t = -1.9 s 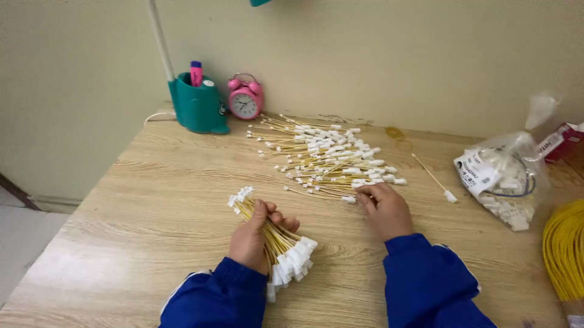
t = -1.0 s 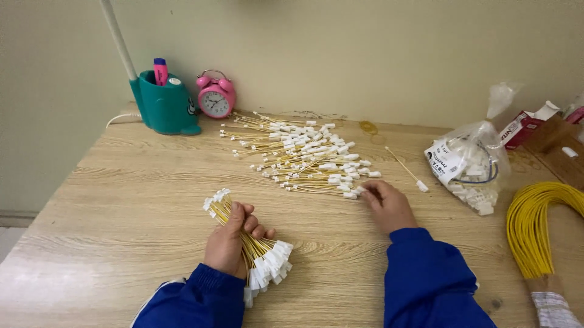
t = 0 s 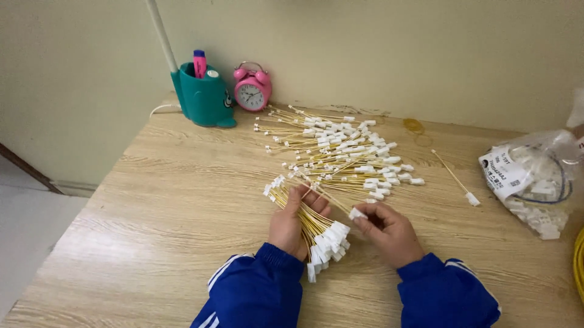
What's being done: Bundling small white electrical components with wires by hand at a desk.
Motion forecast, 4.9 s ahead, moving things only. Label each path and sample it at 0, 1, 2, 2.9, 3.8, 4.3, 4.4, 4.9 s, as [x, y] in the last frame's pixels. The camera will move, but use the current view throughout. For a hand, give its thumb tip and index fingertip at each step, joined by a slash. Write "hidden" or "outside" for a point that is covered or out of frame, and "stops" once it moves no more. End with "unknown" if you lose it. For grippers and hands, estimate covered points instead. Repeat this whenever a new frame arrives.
bundle of yellow wires with white connectors: [308, 222] [305, 221] [303, 219] [307, 217] [296, 209] stops
yellow wire with white connectors: [333, 200] [325, 210] hidden hidden hidden hidden hidden hidden
yellow wire with white connectors: hidden hidden [353, 191] [322, 206] hidden hidden hidden hidden
left hand: [290, 188]/[309, 186] [290, 188]/[304, 188] [287, 187]/[300, 188] [293, 184]/[310, 186] [279, 179]/[291, 178] stops
right hand: [356, 222]/[356, 211] [367, 214]/[367, 202] [372, 200]/[372, 194] [346, 212]/[337, 204] [367, 195]/[362, 183] [355, 201]/[358, 189] [355, 200]/[355, 188] [353, 204]/[349, 191]

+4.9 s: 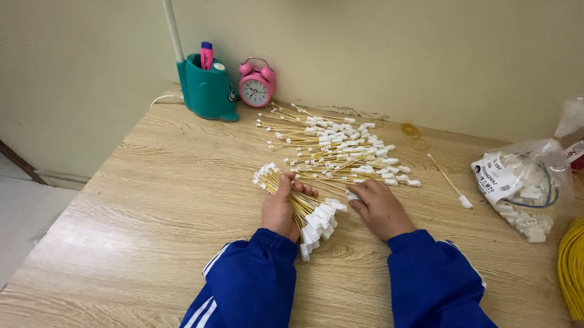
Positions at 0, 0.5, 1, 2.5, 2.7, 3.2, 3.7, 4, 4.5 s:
yellow wire with white connectors: [449, 180] [449, 180] [449, 180] [449, 180] [449, 180] [449, 180] [448, 180] [427, 177] hidden
yellow wire with white connectors: hidden hidden hidden [350, 192] [349, 190] [325, 198] hidden hidden hidden
left hand: [282, 175]/[294, 175] [296, 173]/[301, 184] [300, 173]/[307, 178] [290, 177]/[301, 179] [294, 177]/[303, 179] [313, 180]/[312, 185] [294, 176]/[305, 179] stops
right hand: [352, 202]/[348, 189] [351, 202]/[352, 187] [345, 211]/[341, 196] [370, 197]/[369, 192] [369, 193]/[371, 191] [339, 204]/[334, 202] [457, 198]/[463, 196] [433, 180]/[439, 172] [388, 186]/[387, 179]

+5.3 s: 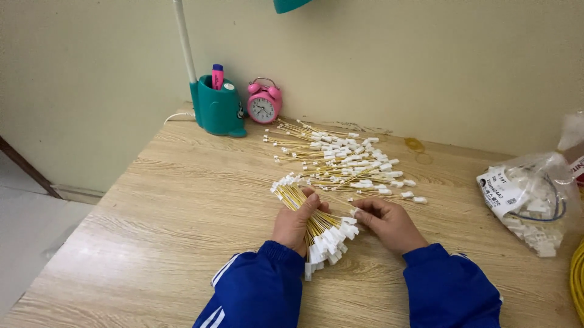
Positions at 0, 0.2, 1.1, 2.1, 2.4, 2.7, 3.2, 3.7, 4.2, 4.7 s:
yellow wire with white connectors: hidden hidden [372, 199] [332, 209] [331, 204] [332, 201] [326, 207] hidden hidden hidden
yellow wire with white connectors: hidden hidden hidden hidden hidden hidden hidden [353, 190] [348, 192] [333, 201]
left hand: [317, 193]/[313, 187] [319, 193]/[317, 194] [302, 191]/[311, 193] [302, 191]/[312, 193] [303, 192]/[312, 193] [310, 194]/[314, 197] [309, 189]/[316, 196] [301, 190]/[312, 195] [314, 194]/[312, 194] [321, 196]/[318, 193]
right hand: [355, 216]/[351, 207] [354, 220]/[351, 210] [411, 205]/[404, 188] [368, 212]/[354, 196] [355, 215]/[351, 206] [360, 210]/[360, 201] [352, 222]/[349, 211] [380, 196]/[375, 182] [372, 207]/[370, 198] [357, 215]/[354, 207]

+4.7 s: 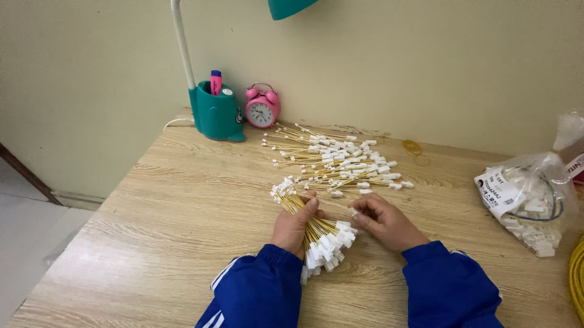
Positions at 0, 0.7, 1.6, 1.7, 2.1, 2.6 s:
left hand: [319, 199]/[316, 195] [322, 198]/[315, 190] [297, 190]/[308, 199] [296, 190]/[308, 199] [295, 192]/[307, 199] [308, 195]/[314, 197]
right hand: [355, 217]/[353, 209] [352, 220]/[348, 214] [367, 196]/[365, 181] [364, 197]/[361, 182] [361, 198]/[356, 185] [357, 210]/[357, 200]

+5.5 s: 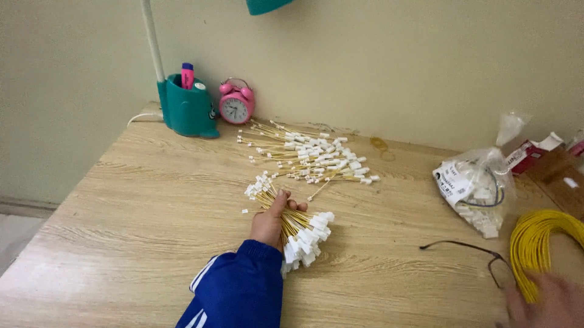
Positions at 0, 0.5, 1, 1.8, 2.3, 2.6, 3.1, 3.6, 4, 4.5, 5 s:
bundle of yellow wires with white connectors: [288, 220] [277, 221] stops
dark-framed eyeglasses: [497, 270] [479, 252] stops
yellow wire with white connectors: hidden hidden [330, 183] [321, 185] [339, 168] [293, 195] hidden hidden hidden hidden hidden
left hand: [282, 191]/[289, 196] [271, 190]/[276, 196] [271, 193]/[279, 197] [276, 191]/[277, 190] [276, 189]/[277, 194] [286, 190]/[281, 185] [269, 189]/[280, 198] stops
right hand: [508, 287]/[527, 271] [349, 185]/[355, 169] [351, 188]/[354, 176] [346, 197]/[345, 189] [357, 176]/[354, 167] [315, 207]/[310, 193] [338, 169]/[334, 165] [282, 169]/[281, 172] [340, 155]/[335, 151] [343, 168]/[341, 164] [346, 173]/[344, 172]

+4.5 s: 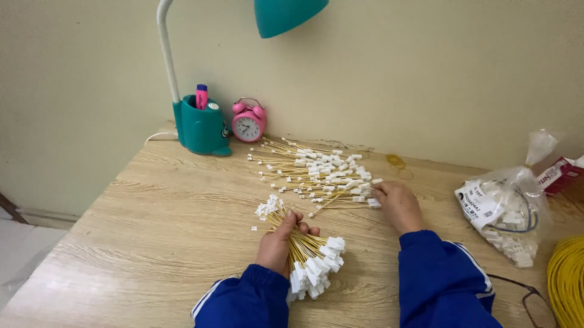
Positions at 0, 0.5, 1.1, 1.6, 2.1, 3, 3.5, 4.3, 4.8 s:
yellow wire with white connectors: hidden hidden [347, 221] [326, 228] [353, 234] hidden hidden hidden hidden
yellow wire with white connectors: hidden hidden hidden hidden hidden [339, 223] [325, 217] [321, 231] hidden
left hand: [291, 211]/[301, 218] [291, 212]/[301, 218] [302, 214]/[306, 215] [309, 219]/[308, 211] [298, 212]/[306, 218] [304, 214]/[311, 219] [314, 221]/[314, 229] [303, 215]/[311, 218] [296, 211]/[304, 214]
right hand: [373, 192]/[372, 188] [376, 198]/[374, 196] [354, 211]/[351, 206] [340, 239]/[337, 238] [363, 216]/[357, 214] [366, 227]/[364, 219] [356, 230]/[352, 223] [348, 243]/[335, 233] [369, 197]/[360, 188]

